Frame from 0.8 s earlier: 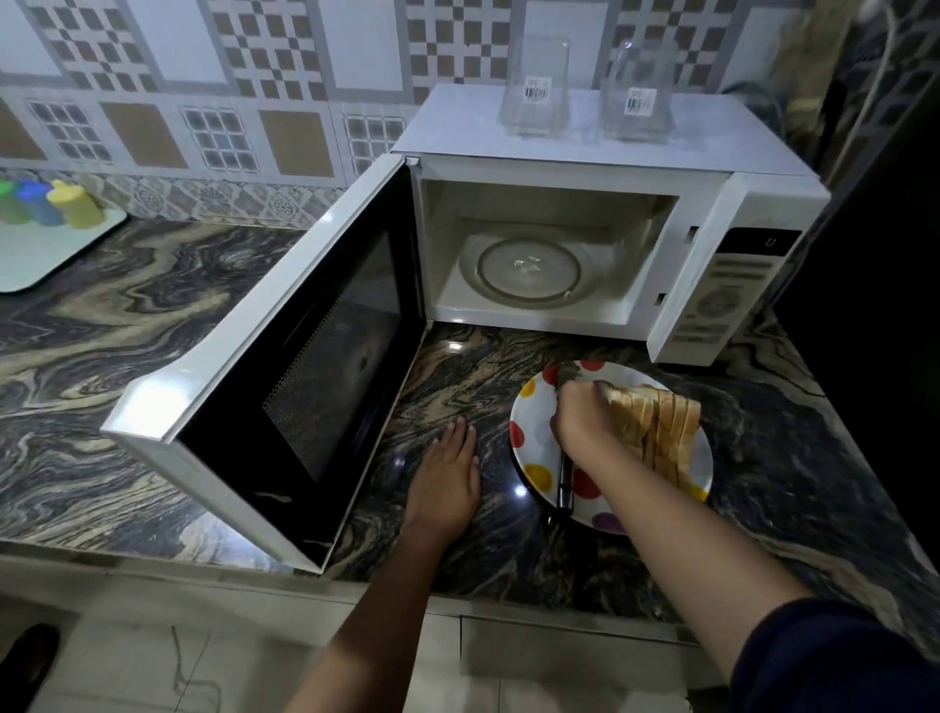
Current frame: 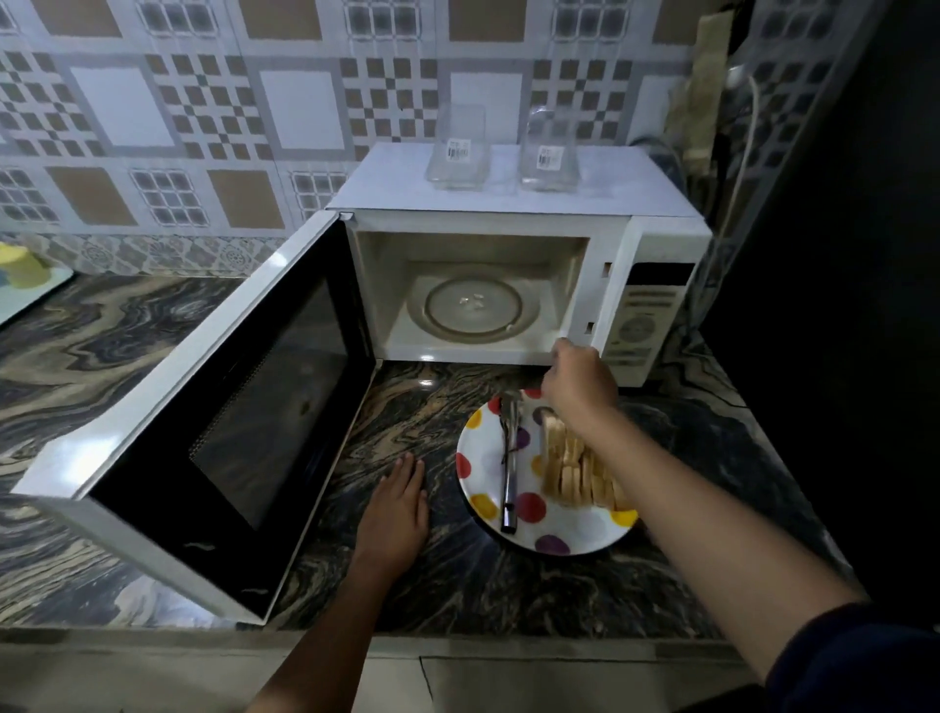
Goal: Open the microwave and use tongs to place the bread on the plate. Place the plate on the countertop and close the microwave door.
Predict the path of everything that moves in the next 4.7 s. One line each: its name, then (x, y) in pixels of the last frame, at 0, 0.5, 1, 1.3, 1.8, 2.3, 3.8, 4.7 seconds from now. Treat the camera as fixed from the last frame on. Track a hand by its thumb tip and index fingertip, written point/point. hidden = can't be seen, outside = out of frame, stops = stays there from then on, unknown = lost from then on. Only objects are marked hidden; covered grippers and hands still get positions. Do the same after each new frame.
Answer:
polka-dot plate with bread slices and tongs: (549, 472) (556, 469) (553, 468) (559, 466) (572, 479) (551, 596) outside outside
left hand: (426, 491)/(419, 457) (462, 443)/(451, 442) (466, 448)/(464, 437) (466, 445)/(465, 433) (472, 460)/(466, 442) (428, 559)/(426, 530) outside outside
right hand: (563, 364)/(558, 358) (661, 454)/(661, 450) (635, 451)/(629, 447) (637, 442)/(629, 429) (654, 444)/(644, 428) (657, 529)/(646, 504) outside (153, 468)/(157, 447)

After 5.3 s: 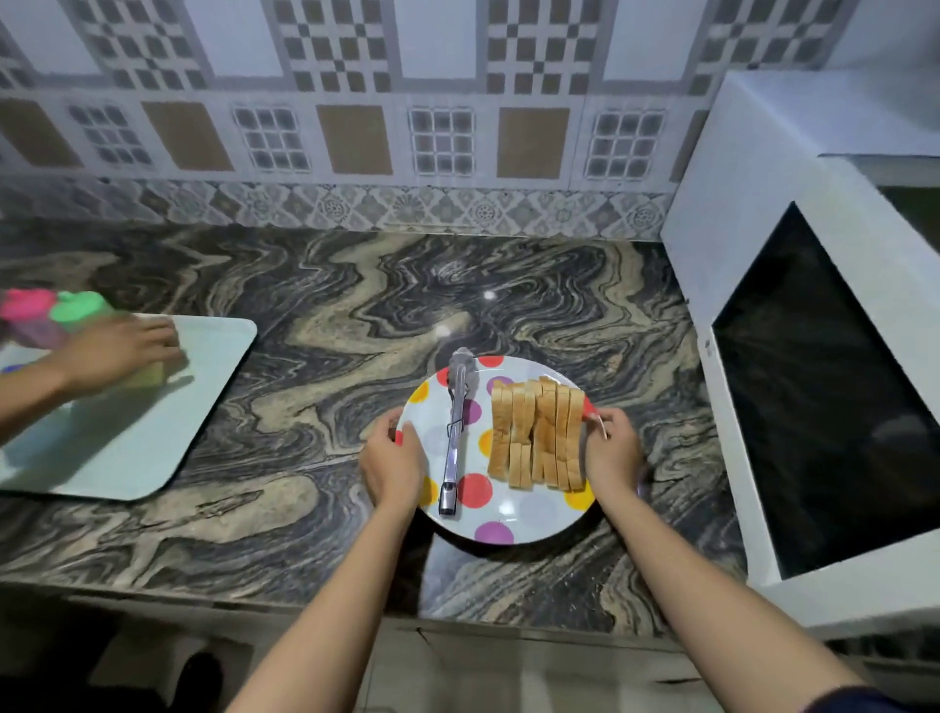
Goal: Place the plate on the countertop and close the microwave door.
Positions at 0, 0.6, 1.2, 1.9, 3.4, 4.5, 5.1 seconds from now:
polka-dot plate with bread slices and tongs: (498, 448) (504, 447) (506, 445) (493, 416) stops
white microwave door with dark window: (830, 397) (830, 397) (830, 397) (830, 397) (890, 295) (863, 283) (855, 280)
left hand: (404, 426)/(407, 413) (416, 421)/(411, 405) (407, 443)/(413, 422) (550, 524)/(559, 470) outside outside outside
right hand: (598, 423)/(587, 423) (601, 426)/(593, 425) (605, 458)/(601, 440) (800, 644)/(772, 582) outside outside outside

